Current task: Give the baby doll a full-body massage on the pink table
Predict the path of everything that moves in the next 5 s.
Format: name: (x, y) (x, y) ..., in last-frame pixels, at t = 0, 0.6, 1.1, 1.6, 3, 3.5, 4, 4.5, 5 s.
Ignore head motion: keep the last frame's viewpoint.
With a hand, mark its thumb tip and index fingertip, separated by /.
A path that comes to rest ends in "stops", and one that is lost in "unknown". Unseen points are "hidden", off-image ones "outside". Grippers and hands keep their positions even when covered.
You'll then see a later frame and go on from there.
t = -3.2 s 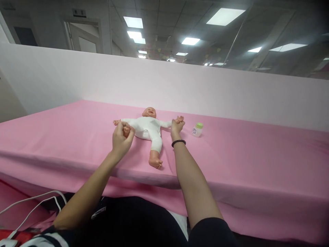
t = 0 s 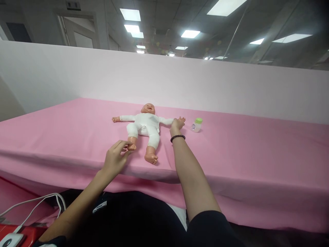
left hand: (132, 148)/(133, 145) (140, 123)/(148, 121) (127, 149)/(132, 146) (128, 136)/(132, 132) (124, 146)/(128, 143) (137, 127)/(145, 125) (123, 141)/(127, 140) (125, 132)/(129, 129) (138, 123)/(144, 121)

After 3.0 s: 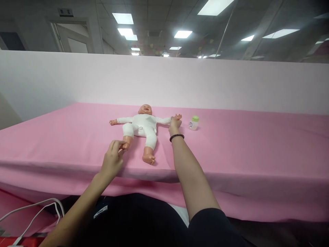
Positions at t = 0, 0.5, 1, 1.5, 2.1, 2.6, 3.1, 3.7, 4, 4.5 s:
left hand: (122, 149)/(125, 146) (134, 129)/(142, 126) (120, 144)/(124, 143) (122, 135)/(126, 132) (135, 125)/(140, 123) (117, 151)/(119, 148) (118, 159)/(122, 154) (118, 124)/(113, 122) (117, 119)/(113, 118) (137, 120)/(139, 116)
right hand: (172, 110)/(174, 109) (149, 121)/(146, 113) (170, 112)/(173, 110) (169, 110)/(172, 108) (151, 117)/(151, 111) (175, 114)/(177, 115) (176, 118)/(180, 119) (144, 160)/(150, 154) (150, 159)/(154, 155) (145, 128)/(140, 124)

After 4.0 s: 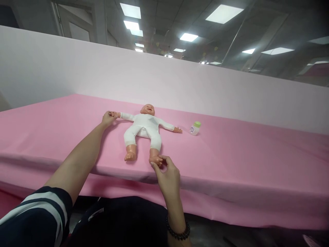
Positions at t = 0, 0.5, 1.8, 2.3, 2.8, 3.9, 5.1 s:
left hand: (118, 116)/(114, 115) (140, 120)/(143, 115) (137, 121)/(138, 116) unknown
right hand: (153, 162)/(157, 157) (150, 130)/(146, 125) (151, 133)/(140, 127) (165, 156)/(155, 151) (167, 146)/(157, 139) (167, 154)/(157, 146) (166, 151)/(158, 145)

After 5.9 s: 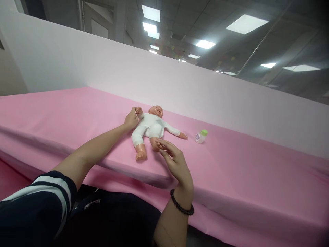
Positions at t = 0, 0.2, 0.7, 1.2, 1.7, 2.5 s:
left hand: (140, 115)/(139, 111) (131, 108)/(130, 111) (142, 117)/(144, 113) (136, 113)/(136, 108) (132, 110)/(131, 108) (128, 108)/(126, 109)
right hand: (160, 148)/(155, 140) (164, 158)/(159, 154) (163, 143)/(156, 134) (163, 143)/(157, 136) (171, 155)/(163, 149) (165, 160)/(159, 155)

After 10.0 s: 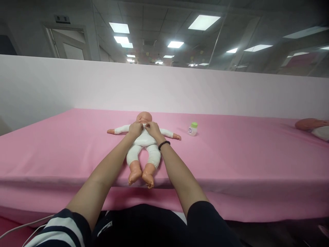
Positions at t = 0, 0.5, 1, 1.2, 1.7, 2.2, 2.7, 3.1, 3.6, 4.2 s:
left hand: (143, 127)/(142, 128) (142, 131)/(143, 131) (145, 133)/(143, 133) (141, 133)/(142, 133) (141, 137)/(141, 136) (142, 142)/(142, 138) (143, 141)/(142, 139) (143, 139)/(143, 139) (143, 134)/(142, 133) (142, 129)/(142, 130)
right hand: (145, 126)/(145, 127) (146, 130)/(145, 131) (145, 132)/(148, 134) (146, 131)/(146, 131) (147, 136)/(145, 136) (148, 141)/(145, 141) (148, 142)/(147, 140) (149, 140)/(147, 139) (147, 134)/(146, 135) (145, 131)/(145, 131)

